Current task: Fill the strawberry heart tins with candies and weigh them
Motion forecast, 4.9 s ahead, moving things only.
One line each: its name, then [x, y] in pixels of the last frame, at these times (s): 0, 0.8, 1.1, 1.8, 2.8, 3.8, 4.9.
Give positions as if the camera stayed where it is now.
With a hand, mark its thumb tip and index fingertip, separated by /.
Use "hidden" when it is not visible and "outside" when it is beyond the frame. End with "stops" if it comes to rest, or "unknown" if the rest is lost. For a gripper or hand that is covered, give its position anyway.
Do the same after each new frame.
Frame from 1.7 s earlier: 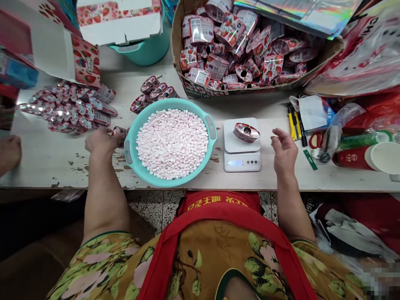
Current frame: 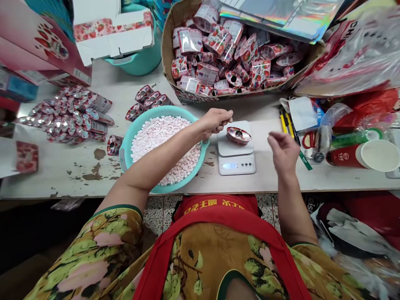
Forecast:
strawberry candy tin: [238, 135] [238, 135] [244, 137] [71, 139] [109, 165] stops
strawberry candy tin: hidden hidden hidden hidden [238, 148] [176, 143] [176, 134]
left hand: [240, 111]/[230, 120] [239, 134]/[237, 135] [243, 140]/[240, 134] [80, 145]/[78, 152] [159, 134]/[158, 131] [123, 106]/[145, 114] [140, 91]/[154, 113]
right hand: [270, 134]/[272, 131] [251, 83]/[264, 70] [253, 71]/[264, 69] unknown

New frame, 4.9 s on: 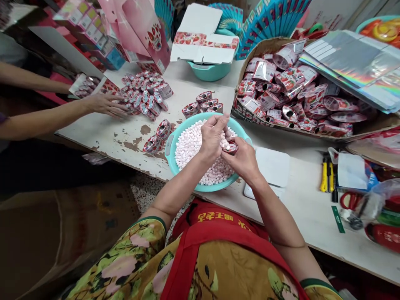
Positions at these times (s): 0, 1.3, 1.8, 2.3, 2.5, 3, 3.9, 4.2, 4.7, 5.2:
strawberry candy tin: [230, 148] [270, 162] [276, 164] stops
strawberry candy tin: hidden hidden [298, 117] [308, 110] [286, 146] [226, 152] [229, 148] [230, 148] [231, 151] [312, 183]
left hand: [230, 108]/[225, 125] [224, 135]/[220, 135] [227, 154]/[222, 152] [205, 126]/[206, 133] [201, 123]/[203, 134] [202, 109]/[212, 123] [225, 108]/[223, 126] [225, 105]/[226, 125] [230, 105]/[234, 124] [246, 141]/[244, 142]
right hand: [223, 153]/[225, 145] [257, 162]/[264, 151] [288, 129]/[292, 119] [294, 121]/[296, 108] [274, 145]/[276, 133] [219, 158]/[218, 145] [221, 152]/[221, 141] [221, 152]/[222, 143] [221, 154]/[223, 146] [299, 181]/[312, 172]

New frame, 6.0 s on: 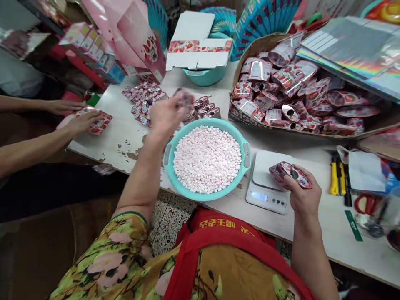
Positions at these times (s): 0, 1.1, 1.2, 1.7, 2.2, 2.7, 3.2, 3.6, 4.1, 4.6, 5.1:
strawberry candy tin: [290, 176] [286, 176] [286, 175] [242, 149] [226, 153] [227, 155] [262, 163] [275, 169] stops
strawberry candy tin: hidden hidden hidden hidden hidden hidden hidden hidden [288, 115] [323, 99] [325, 210]
right hand: [282, 175]/[291, 167] [276, 179]/[286, 170] [277, 178]/[288, 170] [234, 155]/[238, 148] [218, 155]/[222, 150] [221, 158]/[227, 153] [250, 171]/[261, 155] [276, 170]/[286, 159] [294, 124]/[297, 121] [342, 102]/[334, 104] [339, 212]/[340, 218]

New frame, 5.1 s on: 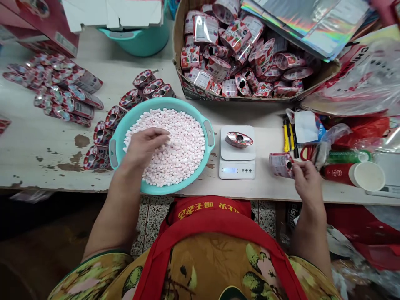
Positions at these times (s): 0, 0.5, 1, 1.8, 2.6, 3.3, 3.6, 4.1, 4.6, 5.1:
strawberry candy tin: [282, 165] [270, 164] [272, 166] [272, 166] stops
left hand: [168, 137]/[166, 136] [229, 134]/[224, 134] [236, 137]/[241, 140] [240, 132]/[243, 131] [199, 138]/[197, 135] [206, 133]/[205, 133] [187, 145]/[187, 143] [179, 146]/[176, 147] [177, 147]/[178, 147] [169, 143]/[164, 138]
right hand: [291, 163]/[292, 167] [275, 169]/[285, 159] [269, 172]/[281, 163] [265, 170]/[279, 164] [263, 168]/[275, 166] stops

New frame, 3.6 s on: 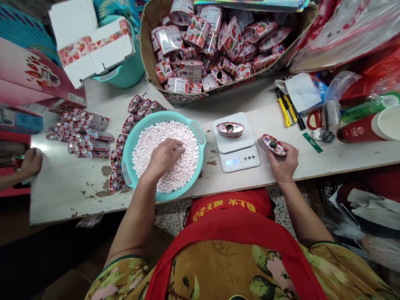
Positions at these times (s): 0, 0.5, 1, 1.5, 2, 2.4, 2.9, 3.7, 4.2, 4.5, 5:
strawberry candy tin: [229, 130] [229, 130] [229, 130] [229, 130] [229, 130] [229, 130] [229, 130] [229, 130] [182, 87] [106, 113] [113, 125]
left hand: [183, 149]/[183, 147] [176, 153]/[175, 154] [175, 154]/[176, 154] [164, 152]/[160, 149] [200, 134]/[200, 134] [225, 128]/[232, 128] [215, 116]/[217, 113] [192, 132]/[194, 127] [187, 94]/[178, 85] [122, 100]/[112, 100] [168, 114]/[161, 100]

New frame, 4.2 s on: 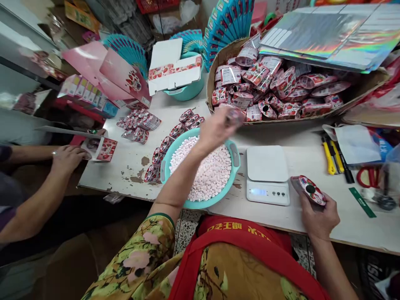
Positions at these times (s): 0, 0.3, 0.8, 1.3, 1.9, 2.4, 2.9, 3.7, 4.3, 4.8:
strawberry candy tin: [233, 116] [164, 118] [163, 128] stops
strawberry candy tin: [309, 191] [310, 192] [311, 192] [314, 193] [250, 167] [211, 166] [212, 161] [215, 157] [222, 159] [223, 160]
bunch of strawberry tins: [188, 122] [188, 122] [194, 119] [180, 124] [174, 127] stops
left hand: [236, 123]/[231, 114] [181, 114]/[173, 111] [209, 130]/[206, 117] [192, 124]/[188, 118] [214, 158]/[213, 158] [180, 131]/[191, 140] [195, 129]/[196, 142] [201, 124]/[204, 137] [200, 137]/[201, 142] [203, 145]/[201, 156]
right hand: [299, 193]/[318, 192] [301, 193]/[318, 191] [300, 193]/[318, 192] [303, 194]/[324, 198] [246, 167]/[255, 158] [206, 173]/[206, 160] [206, 168]/[207, 156] [207, 164]/[210, 156] [213, 164]/[217, 151] [217, 167]/[219, 154]

